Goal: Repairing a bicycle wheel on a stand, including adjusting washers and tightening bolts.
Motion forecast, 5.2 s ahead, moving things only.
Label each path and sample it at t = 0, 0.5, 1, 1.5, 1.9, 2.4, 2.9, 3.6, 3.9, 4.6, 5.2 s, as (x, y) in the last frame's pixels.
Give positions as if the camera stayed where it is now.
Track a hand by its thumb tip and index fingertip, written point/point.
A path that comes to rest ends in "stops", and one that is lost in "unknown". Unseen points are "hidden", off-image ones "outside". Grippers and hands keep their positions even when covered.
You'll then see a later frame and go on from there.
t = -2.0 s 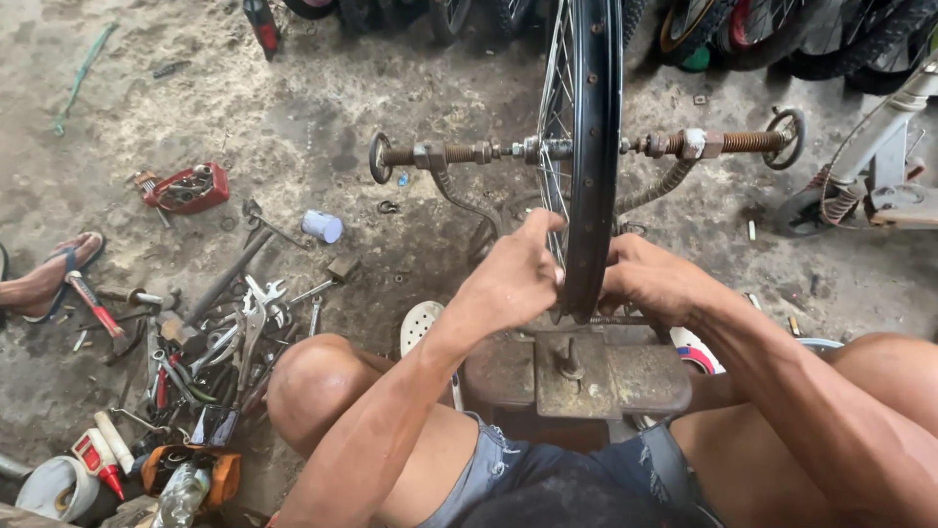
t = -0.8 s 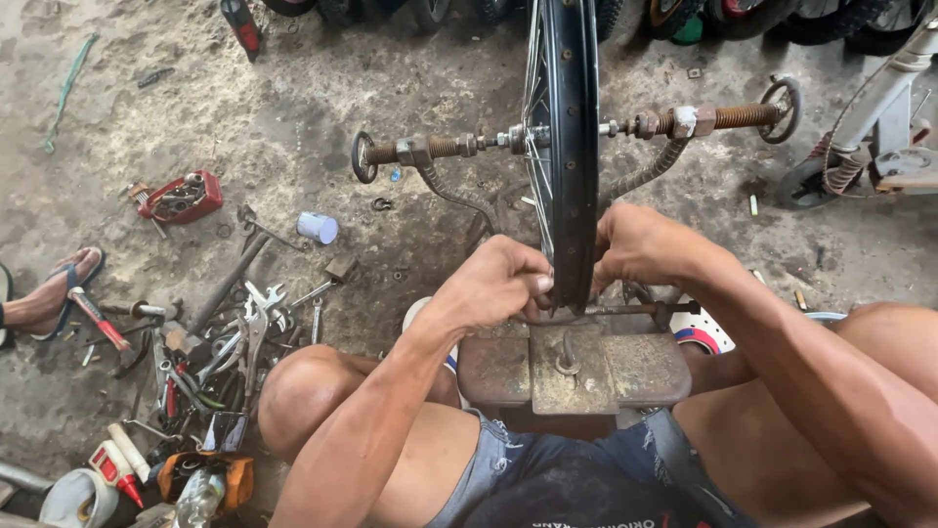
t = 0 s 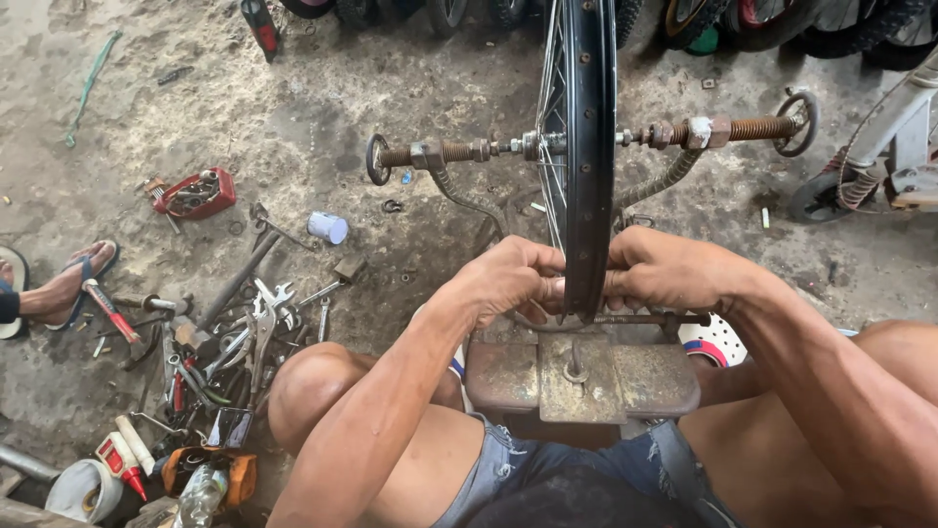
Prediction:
black-rimmed spoked bicycle wheel: (583, 144) (580, 141) (577, 139) (577, 143) (581, 143) (578, 142) (582, 139) (578, 139) (574, 139) (555, 137) (571, 139)
left hand: (572, 292)/(586, 283) (567, 287)/(579, 282) (558, 284)/(573, 279) (575, 278)/(565, 287) (565, 278)/(567, 279) (566, 285)/(577, 292) (565, 278)/(563, 278) (567, 263)/(564, 266) (563, 269)/(560, 273) (571, 268)/(571, 269) (561, 270)/(574, 282)
right hand: (586, 288)/(605, 310) (595, 280)/(589, 264) (571, 261)/(555, 260) (571, 265)/(556, 263) (572, 270)/(557, 258) (574, 262)/(566, 259) (567, 260)/(559, 257) (587, 273)/(561, 234) (586, 269)/(564, 236) (590, 272)/(587, 267) (587, 277)/(590, 272)

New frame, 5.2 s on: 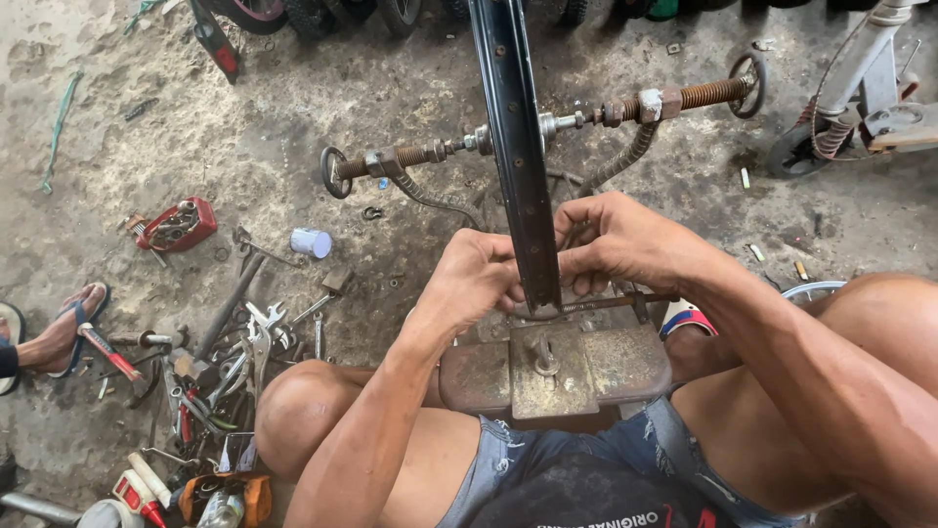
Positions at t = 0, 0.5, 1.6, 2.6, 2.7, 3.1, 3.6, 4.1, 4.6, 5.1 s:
black-rimmed spoked bicycle wheel: (517, 135) (518, 135) (523, 138) (529, 129) stops
left hand: (526, 266)/(539, 277) (526, 272)/(536, 277) (529, 266)/(512, 260) (508, 283)/(529, 273) (505, 291)/(530, 275) (509, 297)/(545, 282) (513, 290)/(545, 285) (521, 275)/(525, 290) (542, 271)/(532, 309) (531, 274)/(520, 306)
right hand: (551, 270)/(555, 265) (546, 276)/(541, 270) (558, 279)/(545, 264) (554, 272)/(563, 276) (559, 273)/(560, 280) (551, 281)/(549, 293) (575, 286)/(562, 289) (561, 277)/(547, 276) (573, 277)/(571, 285) (567, 284)/(564, 283)

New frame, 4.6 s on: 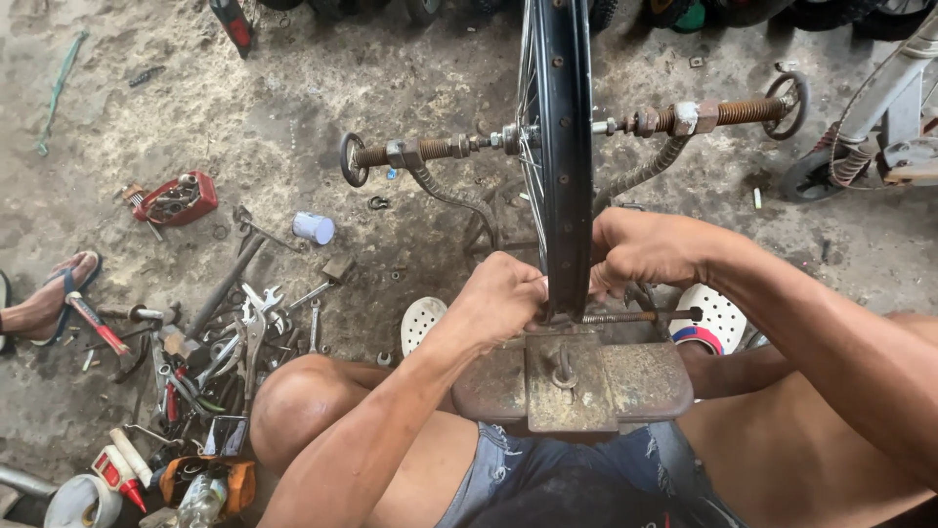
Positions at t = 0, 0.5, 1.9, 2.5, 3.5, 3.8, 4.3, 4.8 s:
black-rimmed spoked bicycle wheel: (561, 135) (561, 135) (537, 133) (535, 131) (539, 137) (553, 134) (558, 135) (561, 136)
left hand: (562, 278)/(548, 316) (551, 280)/(536, 313) (553, 290)/(556, 288) (558, 299)/(577, 280) (557, 303)/(564, 294) (560, 297)/(574, 293) (540, 301)/(565, 288) (561, 279)/(571, 278)
right hand: (591, 287)/(588, 295) (585, 293)/(581, 292) (585, 270)/(598, 266) (625, 218)/(626, 220) (569, 242)/(570, 266) (566, 259)/(557, 265) (573, 268)/(565, 277) (568, 250)/(564, 261)

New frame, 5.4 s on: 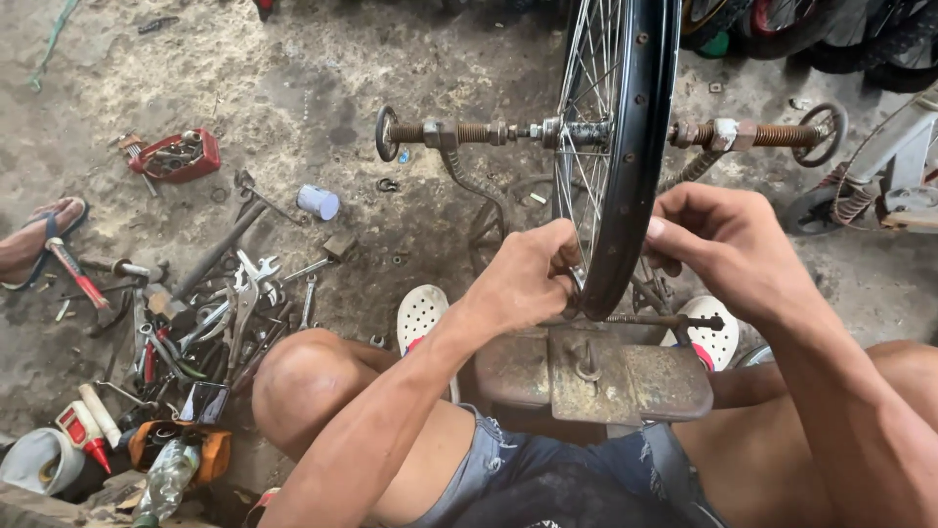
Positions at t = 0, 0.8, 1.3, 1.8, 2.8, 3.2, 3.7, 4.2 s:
black-rimmed spoked bicycle wheel: (621, 138) (610, 139) (616, 138) (620, 135) (600, 139) (599, 140) (604, 137) (607, 143)
round silver spoke wrench: (576, 277) (532, 253) (550, 260) (562, 273) (563, 280) stops
left hand: (562, 279)/(570, 261) (522, 255)/(541, 249) (540, 260)/(551, 238) (547, 270)/(561, 253) (567, 285)/(568, 273) (568, 274)/(569, 268) (566, 276)/(567, 266) (570, 282)/(560, 276)
right hand: (647, 226)/(642, 233) (614, 311)/(614, 291) (624, 316)/(612, 298) (621, 326)/(599, 301) (594, 292)/(575, 273) (590, 284)/(574, 256) (585, 277)/(576, 265) (593, 289)/(585, 285)

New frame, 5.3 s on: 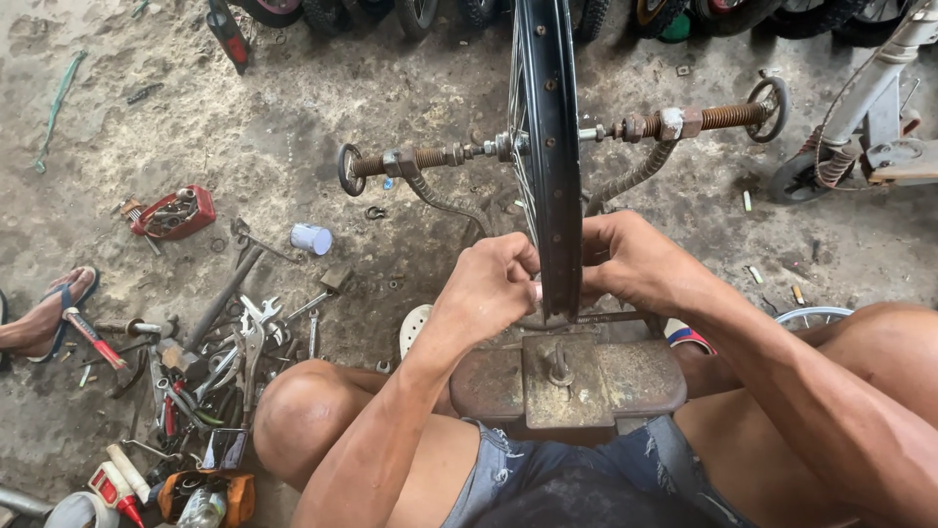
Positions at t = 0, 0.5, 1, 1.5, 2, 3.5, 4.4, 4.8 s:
left hand: (540, 288)/(534, 278) (531, 289)/(536, 279) (539, 281)/(533, 276) (535, 274)/(527, 263) (542, 282)/(543, 278) (546, 284)/(528, 267) (538, 268)/(532, 254) (534, 266)/(536, 247)
right hand: (559, 287)/(547, 274) (553, 295)/(553, 290) (566, 293)/(538, 269) (557, 286)/(542, 274) (562, 286)/(549, 278) (556, 298)/(548, 296) (548, 277)/(573, 288) (569, 294)/(562, 294)

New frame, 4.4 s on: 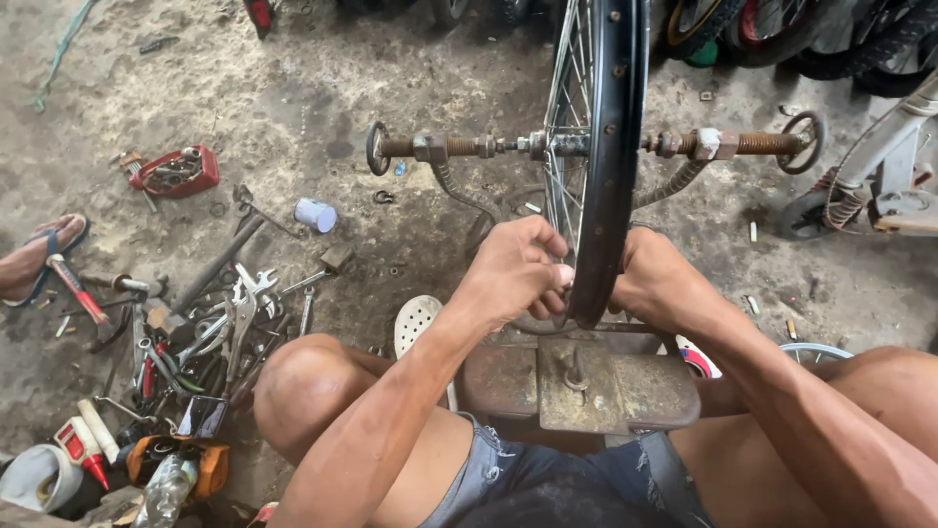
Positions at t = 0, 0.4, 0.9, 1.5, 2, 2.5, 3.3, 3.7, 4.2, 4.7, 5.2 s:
black-rimmed spoked bicycle wheel: (601, 145) (600, 148) (595, 151) stops
left hand: (566, 270)/(562, 256) (563, 268)/(567, 249) (559, 289)/(541, 303) (566, 289)/(558, 304) (566, 297)/(570, 302) (561, 293)/(557, 295) (570, 289)/(554, 299) (558, 289)/(556, 270) (557, 282)/(567, 244) (570, 282)/(573, 249) (564, 289)/(546, 317)
right hand: (572, 281)/(595, 295) (593, 300)/(584, 300) (608, 309)/(584, 310) (578, 302)/(583, 297) (598, 287)/(593, 281) (603, 229)/(579, 221) (586, 296)/(582, 290) (584, 297)/(586, 287) (585, 296)/(584, 306) (594, 311)/(580, 310) (605, 309)/(586, 309)

